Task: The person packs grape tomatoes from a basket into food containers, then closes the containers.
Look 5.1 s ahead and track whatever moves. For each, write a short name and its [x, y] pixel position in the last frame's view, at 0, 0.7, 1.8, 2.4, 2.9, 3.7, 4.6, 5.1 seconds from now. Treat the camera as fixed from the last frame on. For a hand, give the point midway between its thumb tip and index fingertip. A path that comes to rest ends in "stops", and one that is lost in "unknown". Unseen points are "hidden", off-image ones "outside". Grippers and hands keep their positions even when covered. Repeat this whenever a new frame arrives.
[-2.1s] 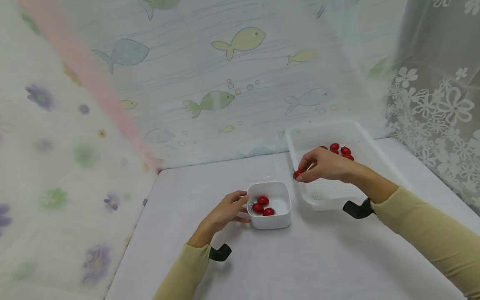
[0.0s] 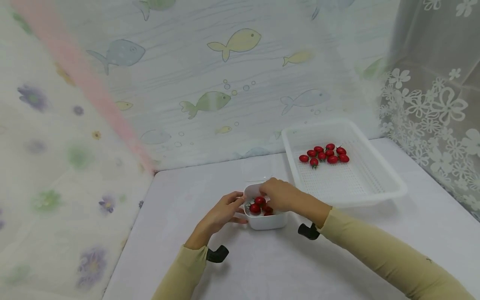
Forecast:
red grape tomato: [344, 158] [344, 158] [344, 158] [344, 158] [344, 163] [339, 167] [340, 161] [340, 154]
right hand: [261, 200] [287, 177] [332, 152] [337, 153] [337, 159] [335, 167] [335, 159] [334, 153]

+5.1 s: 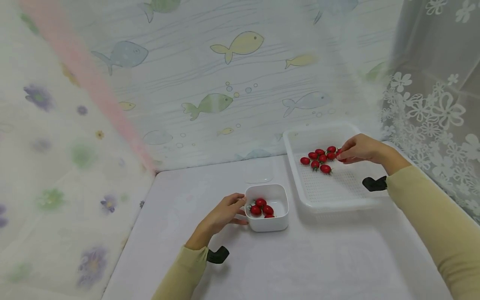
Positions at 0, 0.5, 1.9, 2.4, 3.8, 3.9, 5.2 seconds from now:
red grape tomato: [341, 157] [335, 156] [290, 186] [272, 195] hidden hidden [275, 201]
right hand: [335, 155] [329, 153] [288, 188] [269, 198] [260, 209] [262, 206] [318, 175]

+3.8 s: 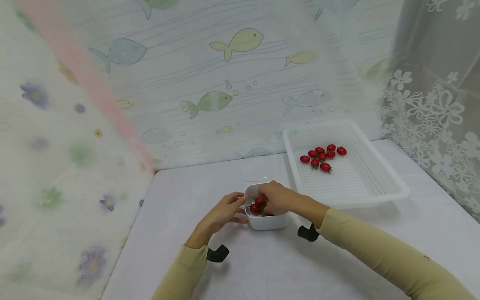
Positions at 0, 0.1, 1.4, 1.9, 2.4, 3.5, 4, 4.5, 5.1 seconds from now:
right hand: [260, 208] [262, 204] [318, 173] [329, 163] [334, 154] [329, 161] [324, 165] [322, 169] [323, 170]

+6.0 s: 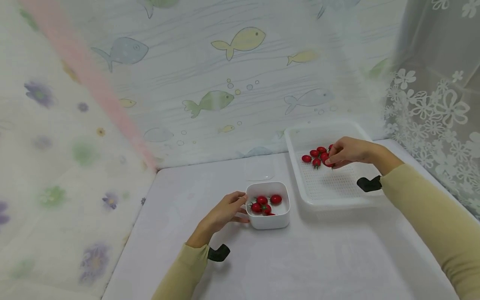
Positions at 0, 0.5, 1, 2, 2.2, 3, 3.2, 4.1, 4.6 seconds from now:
red grape tomato: [329, 163] [323, 166] [312, 168] [273, 194] [269, 197] [265, 205] [266, 205] [270, 206] [270, 206]
right hand: [325, 162] [318, 166] [311, 170] [273, 196] [269, 198] [260, 201] [260, 202] [277, 196] [306, 173]

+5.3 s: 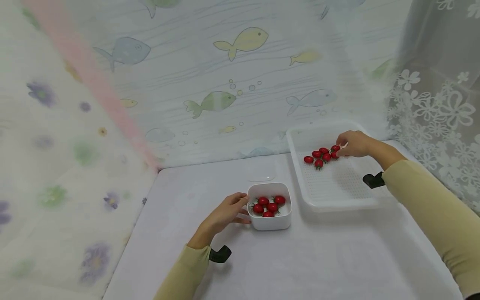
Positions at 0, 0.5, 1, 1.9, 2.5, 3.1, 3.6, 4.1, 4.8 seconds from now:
red grape tomato: hidden hidden [342, 158] [343, 165] [334, 164] [325, 158] [320, 160] [310, 167] [290, 187]
right hand: [335, 150] [340, 147] [338, 153] [338, 161] [326, 163] [321, 158] [317, 160] [308, 168] [288, 190]

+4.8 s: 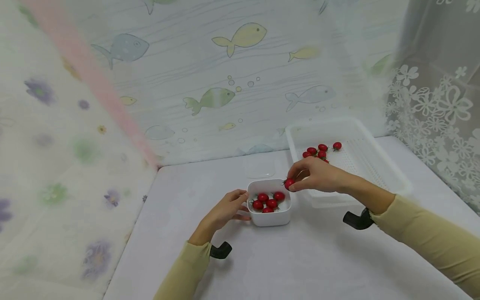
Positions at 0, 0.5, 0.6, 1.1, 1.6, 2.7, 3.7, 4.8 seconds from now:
red grape tomato: [289, 183] [272, 201] [270, 201] [264, 205] hidden [279, 206] stops
right hand: [287, 186] [269, 203] [267, 204] [260, 205] [264, 201] [309, 172] [334, 144] [327, 163]

